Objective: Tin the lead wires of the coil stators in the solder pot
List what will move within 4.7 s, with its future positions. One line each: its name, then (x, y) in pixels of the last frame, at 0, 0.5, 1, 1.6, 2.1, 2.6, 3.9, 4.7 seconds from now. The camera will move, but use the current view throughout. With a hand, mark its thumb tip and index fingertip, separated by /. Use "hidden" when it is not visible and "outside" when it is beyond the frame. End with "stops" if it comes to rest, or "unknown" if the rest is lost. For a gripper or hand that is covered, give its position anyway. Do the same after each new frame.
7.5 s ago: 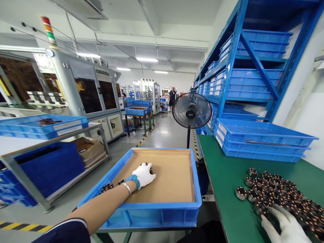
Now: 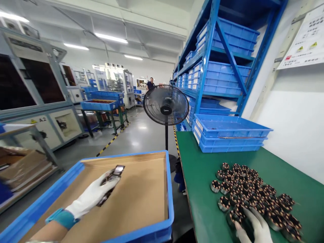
handful of copper-wound stators: (159, 208) (222, 240) (235, 230) hidden hidden hidden hidden hidden
right hand: (240, 220)/(244, 208) outside/(271, 233) outside/(271, 238) (246, 223)/(269, 207) unknown

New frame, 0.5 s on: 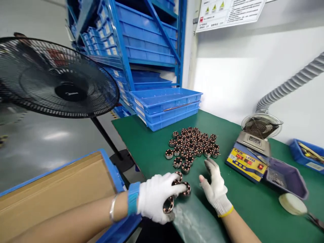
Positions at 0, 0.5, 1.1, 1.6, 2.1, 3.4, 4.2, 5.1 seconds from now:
handful of copper-wound stators: (177, 190) (185, 176) hidden hidden hidden hidden hidden hidden
copper-wound coil stator: hidden hidden hidden hidden hidden (200, 184) (209, 184) (210, 184)
left hand: (169, 218)/(185, 190) (185, 196)/(184, 153) (188, 170)/(183, 141) (184, 167)/(176, 139) (190, 163)/(183, 139) (202, 192)/(203, 179) (203, 184)/(204, 184) (204, 179)/(199, 184)
right hand: (201, 175)/(205, 162) (194, 193)/(206, 164) (194, 165)/(204, 147) unknown

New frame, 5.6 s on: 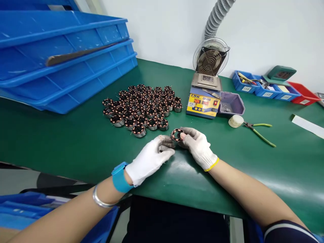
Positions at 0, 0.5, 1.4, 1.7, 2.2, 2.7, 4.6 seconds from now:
copper-wound coil stator: (178, 136) (175, 139) (179, 137) (181, 136) (224, 58) (209, 63) hidden
left hand: (174, 150)/(172, 142) (181, 153)/(176, 147) (161, 153)/(156, 165) (162, 145)/(161, 150) (175, 155)/(172, 159) (174, 155)/(171, 160) (170, 148)/(168, 129)
right hand: (180, 133)/(180, 130) (176, 138)/(180, 131) (177, 142)/(183, 130) (180, 142)/(187, 128) (223, 68)/(226, 54) (212, 72)/(211, 62) unknown

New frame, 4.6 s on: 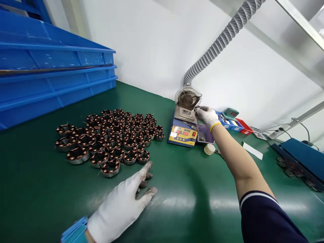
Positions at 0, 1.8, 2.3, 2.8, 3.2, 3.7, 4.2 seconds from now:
copper-wound coil stator: (143, 157) (143, 157) (142, 164) (143, 169) (145, 168) (149, 161) (155, 155)
left hand: (151, 186)/(149, 163) (145, 171)/(143, 155) (143, 169)/(143, 166) (147, 173)/(147, 169) (149, 171)/(146, 159) (151, 173)/(150, 167) (116, 161)/(125, 164)

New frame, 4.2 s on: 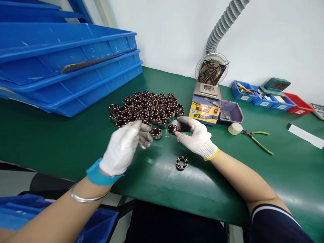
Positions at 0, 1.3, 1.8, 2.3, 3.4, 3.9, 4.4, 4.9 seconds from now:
copper-wound coil stator: (174, 127) hidden hidden (217, 73) (215, 81) (171, 147) (212, 128) (227, 80)

